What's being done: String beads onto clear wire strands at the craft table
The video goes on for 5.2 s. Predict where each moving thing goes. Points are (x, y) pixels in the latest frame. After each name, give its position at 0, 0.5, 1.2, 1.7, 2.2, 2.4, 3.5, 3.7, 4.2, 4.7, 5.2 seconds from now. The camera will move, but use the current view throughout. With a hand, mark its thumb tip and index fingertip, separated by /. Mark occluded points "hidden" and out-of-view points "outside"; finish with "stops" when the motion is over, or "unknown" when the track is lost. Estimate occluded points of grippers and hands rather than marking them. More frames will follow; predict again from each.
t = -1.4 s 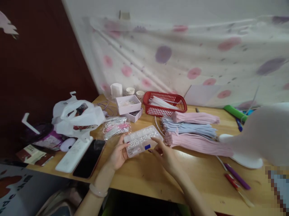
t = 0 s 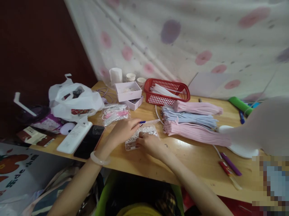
clear plastic bead box with blue latch: (141, 137) (138, 135) (143, 136) (144, 135) (145, 135) (144, 134) (172, 145) (173, 147) (132, 84) (133, 86) (129, 86)
pink measuring tape: hidden hidden (186, 149) (185, 149) (185, 149) (185, 149) (185, 149) (185, 149) (185, 149) (185, 149) (178, 147)
small white paper band: hidden hidden (186, 150) (183, 149) (183, 149) (183, 149) (183, 149) (183, 149) (183, 149) (183, 149) (180, 147)
left hand: (141, 126)/(143, 122) (139, 123)/(144, 120) (144, 149)/(148, 143) (144, 147)/(145, 132) (142, 144)/(145, 132) (142, 143)/(145, 131) (161, 160)/(168, 125) (156, 156)/(169, 132) (133, 90)/(129, 78) (137, 92)/(132, 79) (169, 147)/(168, 137)
right hand: (139, 143)/(138, 145) (145, 140)/(143, 144) (190, 155)/(188, 156) (188, 155)/(185, 155) (188, 157)/(184, 155) (188, 157)/(184, 155) (181, 153)/(173, 146) (180, 154)/(173, 146) (187, 153)/(182, 151) (183, 153)/(185, 152) (185, 151)/(182, 152)

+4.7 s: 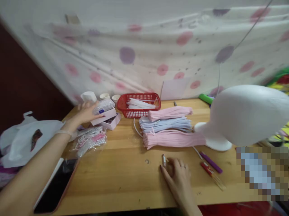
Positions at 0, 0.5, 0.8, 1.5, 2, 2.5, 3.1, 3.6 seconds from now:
pink measuring tape: (164, 160) (153, 162) (137, 176) (142, 163) (141, 165) (143, 163) (136, 168) (135, 165)
small white paper band: (164, 160) (154, 162) (135, 176) (117, 172) (110, 166) (79, 171) stops
left hand: (106, 113)/(100, 102) (140, 167)/(139, 154) (138, 178)/(138, 172) (113, 174)/(115, 168) (108, 168)/(108, 165) (81, 173)/(79, 166) (129, 160)/(132, 164) (129, 163)/(129, 164)
right hand: (163, 165)/(167, 163) (159, 166)/(157, 167) (145, 179)/(138, 179) (148, 166)/(147, 166) (144, 172)/(142, 168) (147, 165)/(147, 166) (144, 172)/(142, 164) (133, 166)/(132, 171)

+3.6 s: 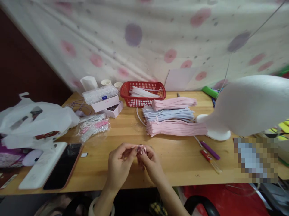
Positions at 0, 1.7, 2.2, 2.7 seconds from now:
pink measuring tape: (142, 149) (141, 142) (144, 150) (158, 149)
left hand: (137, 147)/(137, 148) (80, 144)/(73, 146) unknown
right hand: (141, 150)/(139, 155) (228, 154)/(220, 153) (229, 148)/(223, 150) (220, 156)/(213, 150)

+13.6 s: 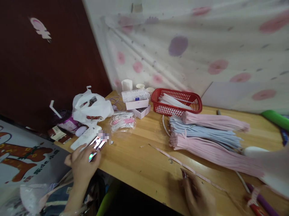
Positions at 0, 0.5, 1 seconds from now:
left hand: (96, 150)/(95, 151) (108, 146)/(106, 151) (117, 137)/(114, 126)

